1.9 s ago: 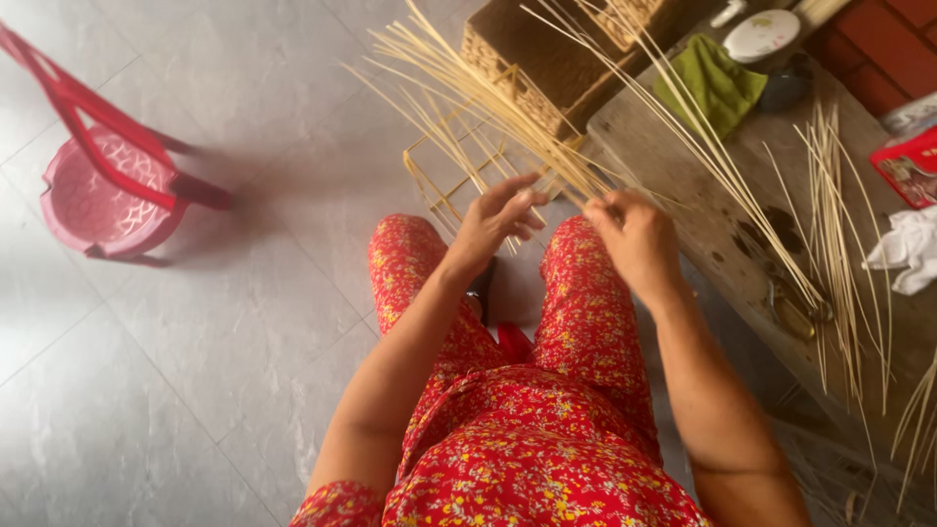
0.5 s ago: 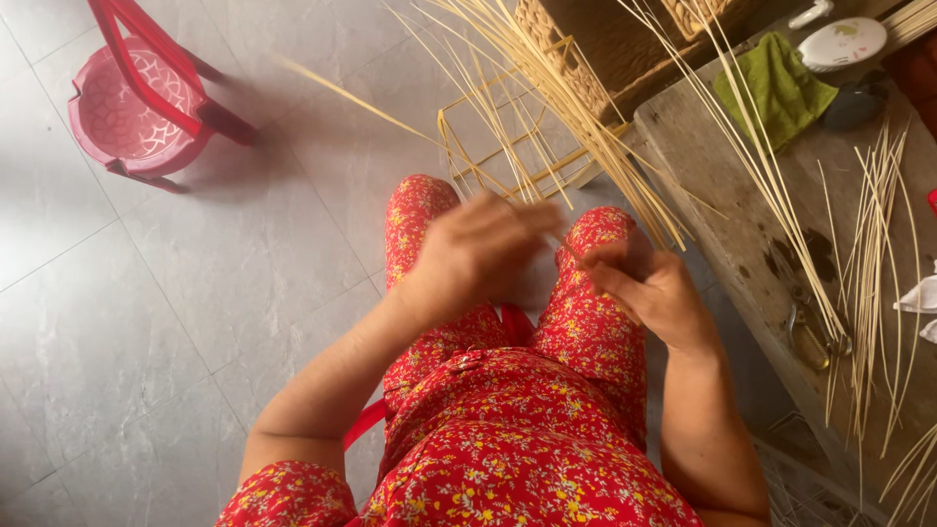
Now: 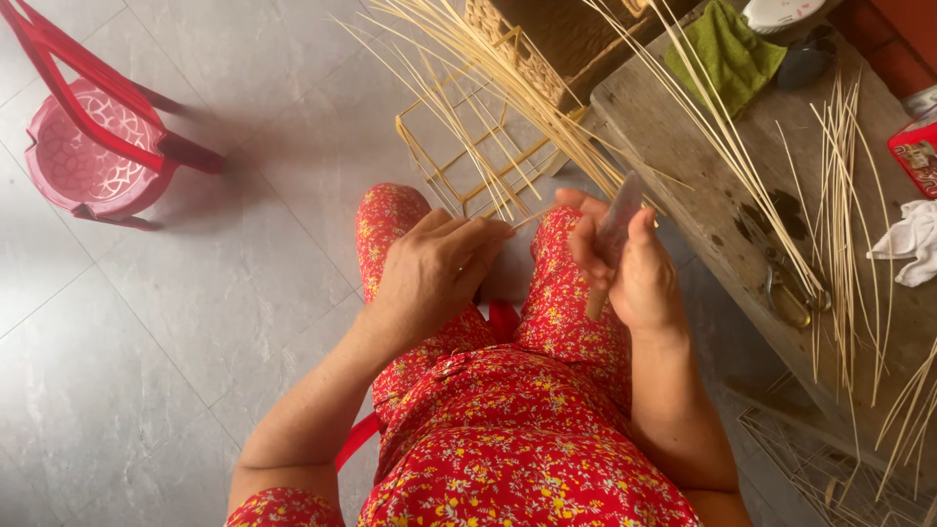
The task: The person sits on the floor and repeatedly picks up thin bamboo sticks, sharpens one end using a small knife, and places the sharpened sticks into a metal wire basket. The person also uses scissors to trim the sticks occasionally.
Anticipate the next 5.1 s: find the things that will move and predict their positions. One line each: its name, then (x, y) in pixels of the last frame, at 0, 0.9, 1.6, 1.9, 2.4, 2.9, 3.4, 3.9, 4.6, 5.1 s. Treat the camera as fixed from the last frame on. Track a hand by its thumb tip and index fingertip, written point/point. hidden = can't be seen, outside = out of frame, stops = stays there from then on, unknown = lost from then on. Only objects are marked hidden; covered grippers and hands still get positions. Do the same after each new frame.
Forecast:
small knife with pale wooden handle: (613, 246) (607, 316) (600, 314) (595, 314) (610, 298) (598, 298) (597, 291) (603, 285) (595, 278) (599, 274)
long thin bamboo stick: (524, 221) (476, 347) (461, 346) (554, 235) (554, 233) (576, 216) (607, 199) (637, 193) (675, 167) (673, 140)
left hand: (494, 247)/(507, 228) (535, 283)/(571, 216) (535, 273)/(568, 216) (536, 265)/(557, 221) (540, 260)/(552, 227) (556, 248)/(559, 226) (551, 252)/(560, 216) (543, 252)/(553, 228) (538, 254)/(543, 245) (532, 248)/(545, 237)
right hand: (654, 208)/(563, 198) (630, 279)/(589, 218) (618, 270)/(586, 219) (606, 264)/(574, 216) (623, 244)/(588, 200) (606, 245)/(569, 211) (606, 231)/(566, 219) (610, 224)/(567, 206) (596, 223)/(552, 195) (605, 212)/(565, 209)

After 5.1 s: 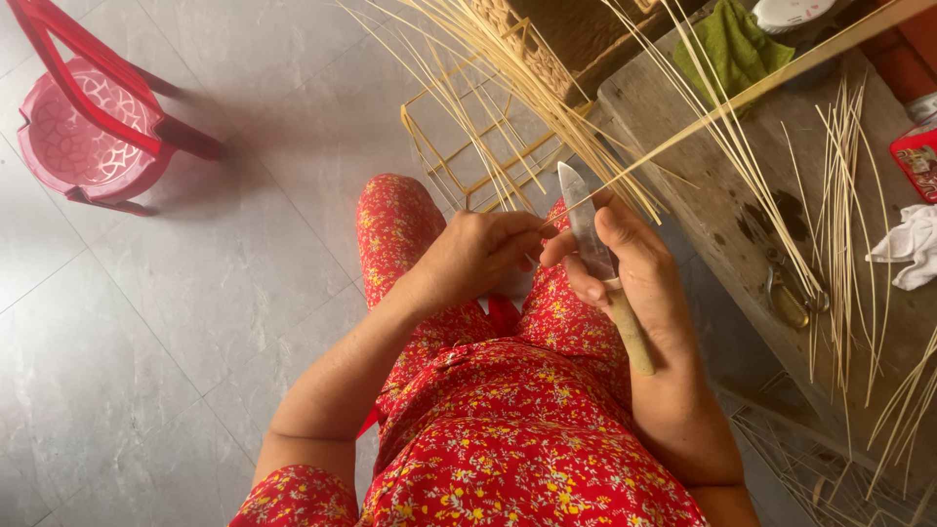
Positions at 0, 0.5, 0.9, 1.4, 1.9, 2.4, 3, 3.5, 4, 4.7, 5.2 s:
small knife with pale wooden handle: (605, 269) (608, 268) (608, 267) (583, 277) (637, 272) hidden hidden hidden (707, 367) (674, 312) (703, 331)
long thin bamboo stick: (681, 136) (639, 146) (635, 150) (573, 142) (509, 95) (453, 90) (629, 244) (658, 199) (605, 207) (642, 275) (641, 275)
left hand: (536, 243)/(550, 232) (538, 246)/(548, 232) (543, 250)/(552, 231) (542, 208)/(536, 153) (542, 153)/(561, 142) (477, 102)/(475, 66) (639, 248)/(645, 247) (663, 203)/(669, 198) (614, 190)/(623, 185) (643, 245)/(641, 241) (649, 240)/(646, 236)
right hand: (611, 207)/(570, 204) (613, 204)/(579, 201) (614, 204)/(582, 200) (576, 212)/(555, 211) (643, 214)/(619, 205) (699, 342)/(700, 330) (692, 386)/(684, 371) (688, 397)/(687, 377) (724, 348)/(709, 291) (693, 279)/(698, 257) (667, 321)/(656, 330)

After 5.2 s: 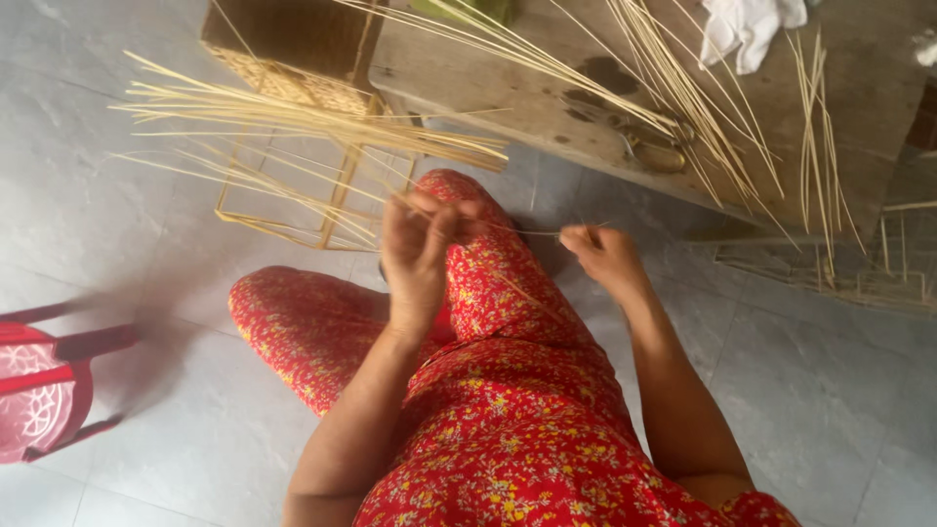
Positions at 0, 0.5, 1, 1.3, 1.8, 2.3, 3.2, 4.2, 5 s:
small knife with pale wooden handle: (578, 234) (611, 235) (690, 187) (736, 159) (846, 162) (818, 125) hidden (366, 108) (338, 189)
long thin bamboo stick: (461, 242) (452, 162) (494, 169) (466, 184) (415, 180) (400, 154) hidden hidden hidden
left hand: (446, 208)/(439, 208) (520, 231)/(511, 228) (533, 240)/(530, 234) (497, 236)/(499, 221) (460, 236)/(463, 221) (462, 234)/(466, 226) (399, 243)/(403, 227) (328, 278)/(338, 262) (319, 275)/(329, 256)
right hand: (565, 234)/(568, 245) (575, 222)/(570, 208) (537, 219)/(535, 223) (711, 117)/(708, 126) (818, 173)/(824, 174) (808, 130)/(810, 148) (530, 90)/(540, 78) (376, 124)/(383, 116) (336, 203)/(351, 191)

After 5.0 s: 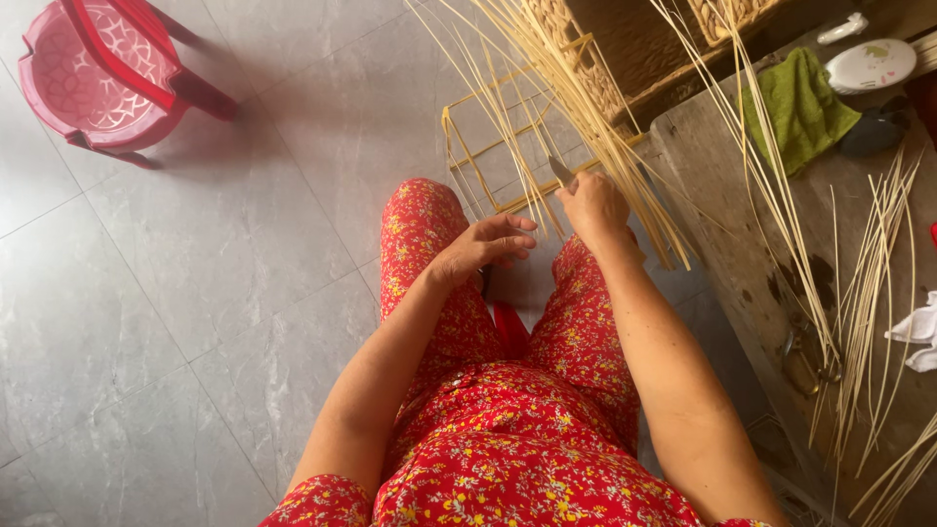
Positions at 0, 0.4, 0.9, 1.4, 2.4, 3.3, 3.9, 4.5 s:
small knife with pale wooden handle: (570, 181) (608, 218) (708, 314) (870, 501) (781, 478) (777, 467) (780, 455) (745, 425)
thin bamboo stick, split lengthwise: hidden (588, 136) (656, 275) (686, 323) (678, 310) (629, 328) (671, 297) (678, 294)
left hand: (524, 241)/(531, 228) (528, 222)/(532, 209) (637, 298)/(662, 304) (680, 333)/(684, 314) (670, 320)/(671, 302) (663, 320)/(676, 308) (656, 307)/(674, 287) (651, 296)/(663, 247)
right hand: (558, 190)/(575, 192) (587, 195)/(590, 199) (666, 254)/(642, 258) (808, 437)/(718, 290) (716, 368)/(699, 305) (716, 358)/(698, 301) (717, 344)/(698, 293) (690, 321)/(671, 281)

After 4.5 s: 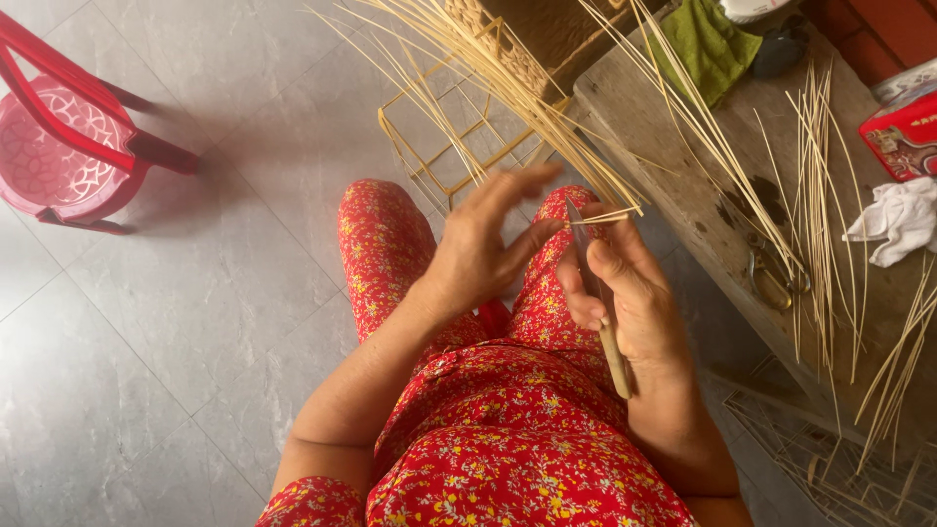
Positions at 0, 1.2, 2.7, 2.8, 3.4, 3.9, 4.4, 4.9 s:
small knife with pale wooden handle: (597, 300) (652, 314) (700, 176) (696, 169) stops
metal scissors: (761, 261) (761, 261) (761, 261) (761, 261) (768, 273) (765, 334) (726, 315) (723, 291)
thin bamboo stick, split lengthwise: (586, 221) (673, 265) (600, 235) (597, 237) (600, 231) (617, 245) (619, 285) (563, 211)
left hand: (557, 228)/(554, 178) (630, 339)/(674, 330) (563, 274)/(575, 282) (556, 276)/(569, 285) (559, 271)/(579, 275) (560, 281)/(583, 290) (567, 301)/(581, 313) (543, 252)/(558, 255)
right hand: (599, 243)/(579, 212) (657, 279)/(641, 285) (689, 145)/(718, 123) (734, 183)/(742, 158) (781, 294)/(794, 276) (762, 326)/(755, 295) (714, 332)/(711, 302) (700, 301)/(714, 278)

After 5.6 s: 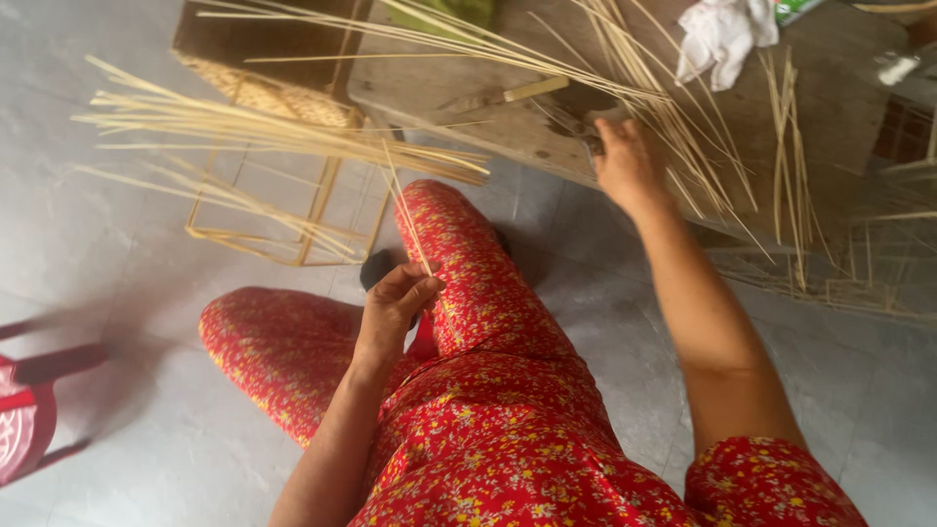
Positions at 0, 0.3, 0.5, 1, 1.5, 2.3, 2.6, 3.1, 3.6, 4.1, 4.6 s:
metal scissors: (589, 135) (586, 133) (586, 133) (586, 133) (586, 133) (586, 133) (586, 133) (576, 133) (551, 202) (506, 218) (526, 276)
thin bamboo stick, split lengthwise: (414, 234) (494, 227) (601, 201) hidden hidden hidden hidden hidden hidden hidden hidden
small bunch of bamboo sticks: (256, 208) (256, 208) (256, 208) (256, 208) (256, 208) (221, 232) (207, 242) (252, 207) (274, 184) (365, 191) (344, 197)
left hand: (433, 281)/(435, 271) (499, 283)/(504, 273) (512, 289)/(515, 263) (431, 286)/(437, 274) (293, 281)/(296, 268) (260, 229)/(263, 220) (228, 260)/(236, 243) (290, 266)/(297, 253) (309, 274)/(308, 263) (352, 288)/(353, 276) (328, 284)/(357, 276)
right hand: (592, 153)/(598, 114) (504, 248)/(495, 243) (597, 206)/(588, 205) (725, 122)/(727, 108) (337, 221)/(334, 216) (278, 256)/(285, 247) (395, 209)/(388, 203) (590, 151)/(588, 124) (542, 226)/(530, 181) (492, 265)/(475, 211) (505, 315)/(482, 248)

